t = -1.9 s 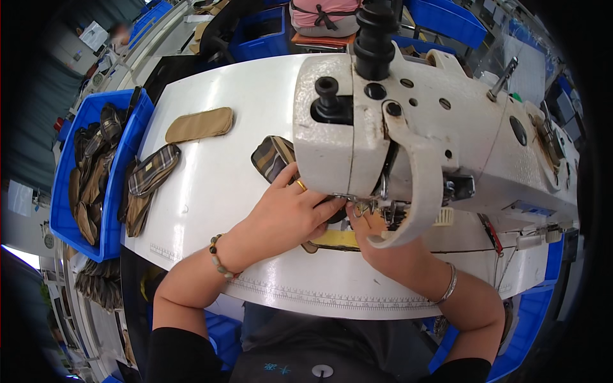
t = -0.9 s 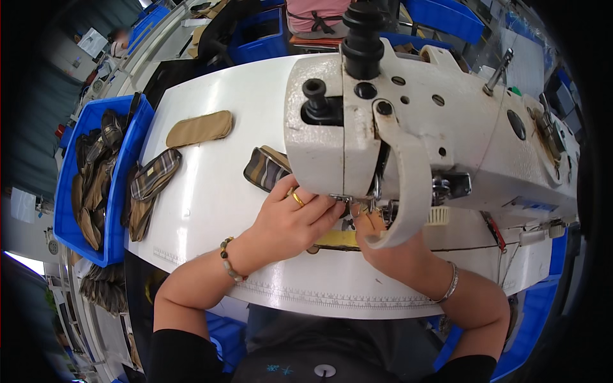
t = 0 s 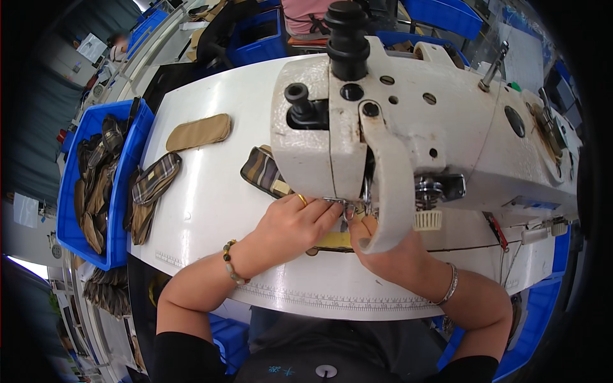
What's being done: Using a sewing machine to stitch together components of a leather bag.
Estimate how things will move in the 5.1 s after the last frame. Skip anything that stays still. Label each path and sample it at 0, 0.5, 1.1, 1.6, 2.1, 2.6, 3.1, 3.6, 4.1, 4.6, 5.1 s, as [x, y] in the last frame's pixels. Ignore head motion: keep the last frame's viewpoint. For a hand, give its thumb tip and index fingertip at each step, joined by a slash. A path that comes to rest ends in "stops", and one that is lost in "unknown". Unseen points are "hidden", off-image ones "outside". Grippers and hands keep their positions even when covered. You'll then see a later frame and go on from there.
plaid zippered pouch: [287, 183] [285, 188] [286, 185] [289, 188] [290, 184] [289, 184] [334, 260] [518, 333] hidden hidden hidden
tan oval fabric panel: [198, 132] [198, 132] [198, 132] [198, 132] [198, 132] [198, 132] [198, 132] [198, 132] [202, 132] [269, 211] [273, 209]
left hand: [320, 224]/[334, 208] [320, 224]/[335, 204] [325, 215]/[336, 198] [322, 221]/[340, 205] [325, 213]/[339, 202] [318, 217]/[334, 205] [337, 317]/[341, 316] [203, 142]/[203, 138] [223, 132]/[218, 133] [290, 206]/[283, 203] [166, 166]/[158, 161]
right hand: [360, 241]/[362, 236] [359, 240]/[355, 228] [359, 236]/[365, 232] [357, 231]/[359, 230] [356, 232]/[360, 228] [362, 227]/[356, 218] [389, 298]/[387, 291] unknown

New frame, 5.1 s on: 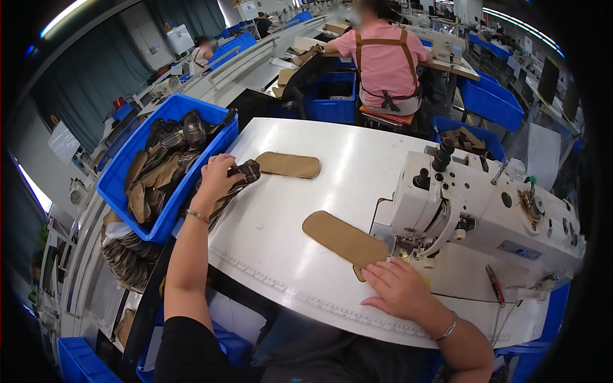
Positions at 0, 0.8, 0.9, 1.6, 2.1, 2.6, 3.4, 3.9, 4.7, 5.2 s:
plaid zippered pouch: [235, 177] [362, 284] [361, 299] [352, 313] [355, 319] [353, 312] [344, 314] [341, 317] [339, 250] [338, 256]
left hand: [245, 178]/[238, 171] [265, 283]/[321, 279] [304, 285]/[329, 300] [354, 310]/[350, 298] [356, 285]/[355, 292] [357, 302]/[357, 293] [353, 317]/[352, 310] [352, 309]/[350, 306] [369, 254]/[374, 245] [380, 258]/[379, 255]
right hand: [364, 303]/[369, 274] [389, 277]/[378, 267] [382, 286]/[371, 273] [366, 309]/[366, 303] [364, 314]/[363, 315] [371, 297]/[369, 300] [370, 310]/[367, 308] [355, 321]/[360, 317] [370, 292]/[373, 271] [375, 296]/[374, 286]

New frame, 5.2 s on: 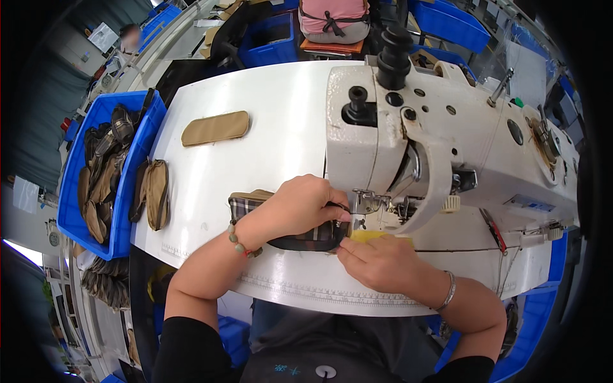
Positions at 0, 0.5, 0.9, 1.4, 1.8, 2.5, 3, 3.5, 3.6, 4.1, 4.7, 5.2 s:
plaid zippered pouch: [289, 226] [288, 230] [289, 231] [291, 231] [293, 232] [302, 207] [308, 200] [306, 200] [303, 197] stops
tan oval fabric panel: [290, 213] [288, 214] [289, 215] [291, 215] [293, 215] [299, 194] [303, 186] [304, 186] [303, 184] [299, 180] stops
left hand: [344, 216]/[343, 210] [348, 216]/[345, 210] [340, 220]/[341, 213] [344, 221]/[341, 214] [347, 220]/[343, 211] [347, 182]/[353, 169] [355, 178]/[361, 159] [334, 182]/[339, 166] [338, 207]/[343, 189] [346, 208]/[357, 195] [344, 210]/[352, 200] [343, 215]/[351, 202]
right hand: [349, 262]/[344, 250] [354, 253]/[345, 243] [355, 260]/[347, 246] [356, 263]/[350, 248] [356, 265]/[350, 250] [371, 234]/[361, 211] [379, 230]/[367, 206] [371, 228]/[369, 215] [365, 225]/[362, 218] [373, 216]/[366, 212] [374, 225]/[368, 216] [373, 229]/[363, 211]

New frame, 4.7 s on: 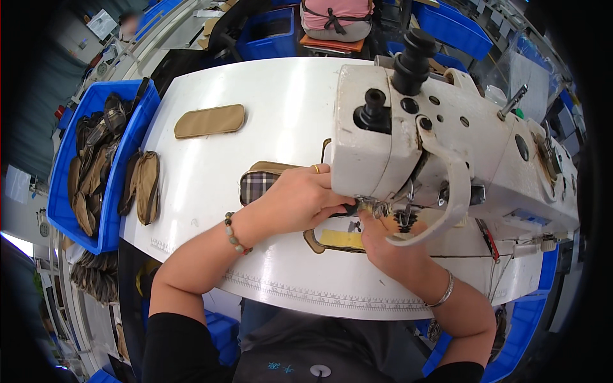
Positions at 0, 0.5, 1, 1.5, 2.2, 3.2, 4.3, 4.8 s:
plaid zippered pouch: [297, 194] [297, 193] [296, 196] [298, 209] [300, 232] [315, 243] [318, 244] [321, 248]
tan oval fabric panel: [295, 179] [295, 178] [295, 183] [292, 197] hidden [299, 238] [324, 252] [326, 253]
left hand: [339, 211]/[348, 201] [338, 216]/[346, 203] [344, 204]/[352, 188] [347, 202]/[349, 185] [346, 197]/[352, 179] [339, 194]/[341, 178] [332, 230]/[339, 213] [340, 234]/[351, 217]
right hand: [368, 227]/[362, 218] [367, 231]/[358, 212] [362, 225]/[358, 216] [361, 225]/[358, 219] [357, 232]/[345, 208] [364, 237]/[358, 220] [344, 271]/[349, 260] [343, 274]/[352, 268]

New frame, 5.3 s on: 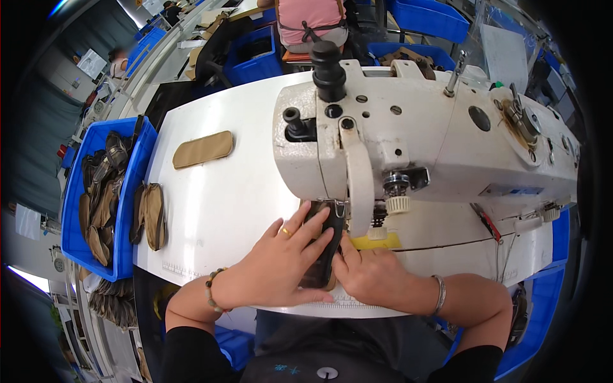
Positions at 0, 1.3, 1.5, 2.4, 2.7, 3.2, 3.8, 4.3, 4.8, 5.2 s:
plaid zippered pouch: [321, 242] [320, 238] [321, 238] [322, 213] [323, 212] [321, 202] [322, 188] [320, 187] [326, 188] [317, 187]
tan oval fabric panel: [323, 246] [312, 238] [312, 238] [312, 214] [314, 212] [313, 201] [314, 186] [311, 186] [319, 184] [312, 188]
left hand: [318, 279]/[327, 226] [323, 275]/[337, 260] [323, 275]/[337, 260] [325, 255]/[337, 241] [330, 254]/[340, 240] [334, 233]/[341, 220] [329, 222]/[332, 214] [325, 217]/[326, 215] [338, 231]/[308, 207] [328, 228]/[308, 229]
right hand: [345, 267]/[350, 256] [347, 296]/[355, 296] [347, 297]/[354, 297] [351, 272]/[349, 262] [350, 277]/[352, 269] [345, 258]/[348, 248] [355, 222]/[351, 215] [356, 224]/[357, 227] [351, 226]/[352, 217] [351, 226]/[359, 227]

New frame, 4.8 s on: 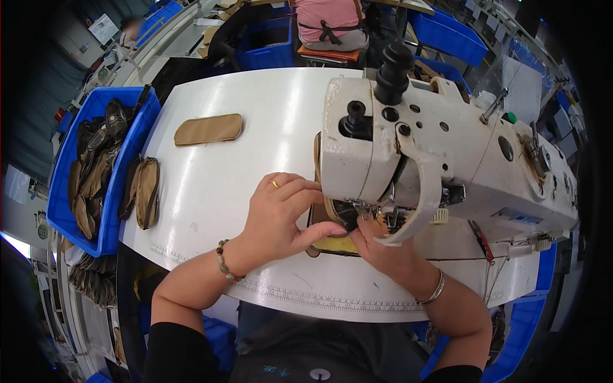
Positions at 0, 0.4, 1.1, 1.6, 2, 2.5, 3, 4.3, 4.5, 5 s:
plaid zippered pouch: [335, 187] [326, 185] [325, 186] [329, 185] [327, 188] [325, 172] [327, 170] stops
tan oval fabric panel: [329, 182] [320, 185] [319, 186] [321, 183] [319, 186] [319, 172] [320, 170] stops
left hand: [344, 232]/[316, 204] [332, 228]/[311, 225] [341, 230]/[346, 212] [334, 231]/[341, 219] [333, 233]/[342, 223] [336, 213]/[338, 202] [343, 212]/[342, 201] [340, 209]/[346, 200] [340, 209]/[346, 201] [339, 214]/[345, 203]
right hand: [353, 228]/[356, 219] [353, 229]/[361, 230] [355, 229]/[361, 229] [346, 256]/[346, 237] [345, 260]/[346, 242] [353, 234]/[347, 220] [350, 232]/[347, 219] [367, 226]/[360, 214] [367, 228]/[359, 216] [358, 229]/[350, 216]

